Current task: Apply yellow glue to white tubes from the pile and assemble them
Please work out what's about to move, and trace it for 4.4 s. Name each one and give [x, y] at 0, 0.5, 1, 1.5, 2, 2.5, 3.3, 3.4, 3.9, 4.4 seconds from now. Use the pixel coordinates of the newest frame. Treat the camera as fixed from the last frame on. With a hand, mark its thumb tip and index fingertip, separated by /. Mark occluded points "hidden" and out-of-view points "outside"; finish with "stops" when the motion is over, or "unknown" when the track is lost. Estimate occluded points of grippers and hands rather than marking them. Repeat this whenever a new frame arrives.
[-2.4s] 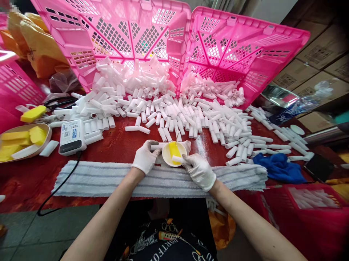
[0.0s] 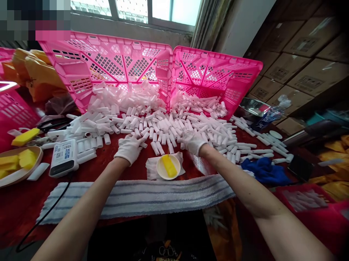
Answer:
white plastic tube: [142, 144] [147, 149] [147, 159] [150, 162] [152, 163] [151, 167] [149, 165] [149, 164] [149, 165] [154, 167]
white plastic tube: hidden [186, 148] [174, 158] [173, 163] [175, 168] [175, 169] [176, 168] [176, 169] [175, 167] [176, 163]
left hand: [142, 146]/[147, 139] [145, 151]/[152, 145] [151, 154]/[151, 149] [154, 161]/[153, 155] [155, 167]/[153, 163] [154, 169]/[154, 164] [150, 167]/[150, 159] [151, 166]/[150, 158] [152, 166]/[150, 161] [160, 171]/[160, 160]
right hand: [184, 143]/[181, 141] [188, 151]/[186, 151] [180, 159]/[175, 156] [179, 165]/[177, 161] [178, 171]/[177, 164] [179, 171]/[178, 165] [178, 171]/[179, 162] [178, 173]/[179, 162] [179, 172]/[177, 163] [181, 159]/[179, 162]

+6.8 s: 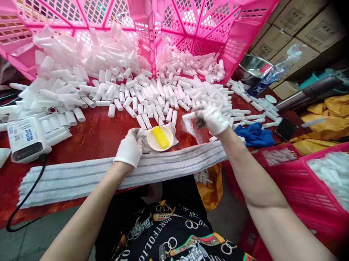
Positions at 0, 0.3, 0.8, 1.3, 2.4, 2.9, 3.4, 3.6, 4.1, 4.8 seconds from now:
white plastic tube: [142, 133] [142, 131] [141, 131] [141, 132] [164, 159] [168, 172] hidden hidden hidden hidden
white plastic tube: hidden [167, 131] [164, 137] [165, 142] [178, 152] [177, 168] hidden hidden hidden hidden
white plastic tube: [112, 110] [112, 110] [112, 110] [112, 110] [112, 110] [112, 110] [112, 110] [110, 112] [117, 124] [145, 131]
white plastic tube: hidden hidden hidden hidden hidden hidden hidden hidden [180, 119] [165, 133]
left hand: [143, 136]/[139, 131] [143, 134]/[141, 128] [143, 135]/[141, 128] [143, 136]/[141, 128] [168, 155]/[168, 157] [168, 152]/[170, 169] [129, 132]/[131, 129] [109, 114]/[113, 108] [118, 126]/[117, 123] [145, 132]/[143, 125]

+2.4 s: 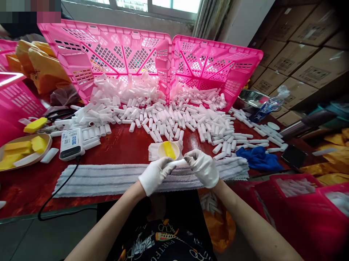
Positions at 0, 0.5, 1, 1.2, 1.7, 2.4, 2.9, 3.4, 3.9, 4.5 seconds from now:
white plastic tube: [172, 165] [175, 177] hidden hidden hidden hidden hidden hidden hidden hidden
white plastic tube: [183, 162] [182, 176] hidden hidden hidden hidden hidden hidden hidden hidden
white plastic tube: [132, 127] [132, 127] [132, 127] [132, 128] [135, 137] [157, 144] [157, 144] [157, 145] [156, 150] [173, 167]
white plastic tube: hidden hidden hidden hidden [187, 137] [174, 148] [171, 154] [171, 158] [176, 149] [179, 166]
left hand: [175, 163]/[175, 166] [175, 162]/[176, 177] [146, 144]/[147, 141] [132, 129]/[135, 125] [136, 139]/[136, 137] [157, 145]/[156, 139] [157, 144]/[156, 140] [158, 146]/[157, 141] [162, 153]/[161, 146] [170, 155]/[171, 168]
right hand: [185, 155]/[186, 160] [185, 165]/[187, 174] unknown

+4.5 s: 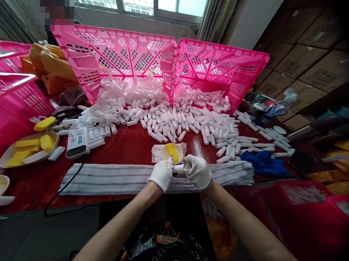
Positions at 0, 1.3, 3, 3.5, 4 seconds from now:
white plastic tube: [176, 169] [225, 232] hidden hidden hidden
white plastic tube: [182, 168] [226, 232] hidden hidden hidden
left hand: [173, 157]/[174, 170] [220, 241]/[213, 226] [171, 167]/[166, 143] [172, 166]/[166, 143] [173, 164]/[165, 144]
right hand: [184, 158]/[185, 166] [235, 215]/[233, 228] [170, 136]/[172, 139] [170, 147]/[172, 148] unknown

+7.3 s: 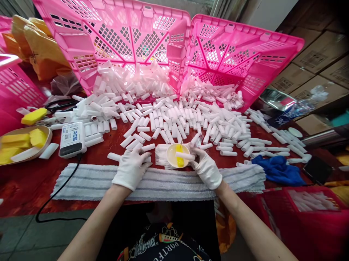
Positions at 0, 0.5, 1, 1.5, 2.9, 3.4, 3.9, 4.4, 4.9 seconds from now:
white plastic tube: [143, 153] [148, 155] [162, 163] [181, 183] hidden hidden hidden hidden hidden
white plastic tube: [184, 155] [183, 160] [197, 160] [193, 185] hidden hidden hidden hidden hidden
white plastic tube: [148, 147] [148, 147] [148, 147] [148, 147] [153, 149] [163, 149] [163, 150] [162, 151] [177, 175]
white plastic tube: [206, 146] [206, 146] [206, 146] [206, 146] hidden [183, 153] [182, 158] [182, 166] [191, 167]
left hand: [150, 160]/[150, 154] [153, 155]/[152, 148] [170, 166]/[166, 160] [183, 171]/[181, 184] [158, 149]/[156, 143] [165, 151]/[164, 146] [166, 152]/[165, 147] [166, 152]/[164, 147] [182, 179]/[180, 170]
right hand: [188, 158]/[187, 151] [186, 162]/[187, 156] [204, 160]/[204, 158] [199, 176]/[199, 181] unknown

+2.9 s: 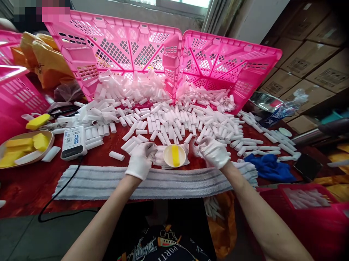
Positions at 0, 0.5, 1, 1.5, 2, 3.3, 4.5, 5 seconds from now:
white plastic tube: [151, 149] [161, 150] [161, 151] [160, 151] [173, 172] hidden hidden hidden
white plastic tube: hidden [180, 154] [179, 158] [179, 166] [187, 167] hidden hidden hidden
white plastic tube: [116, 155] [116, 155] [116, 155] [116, 155] [116, 155] [121, 156] [160, 148] [158, 152]
white plastic tube: [223, 155] [223, 155] [223, 155] [223, 155] [223, 155] [222, 157] [178, 158] [180, 168]
left hand: [156, 149]/[154, 144] [163, 151]/[161, 147] [163, 152]/[162, 148] [163, 152]/[161, 148] [177, 175]/[176, 168] [125, 158]/[125, 153] [164, 148]/[160, 145] [164, 152]/[161, 148]

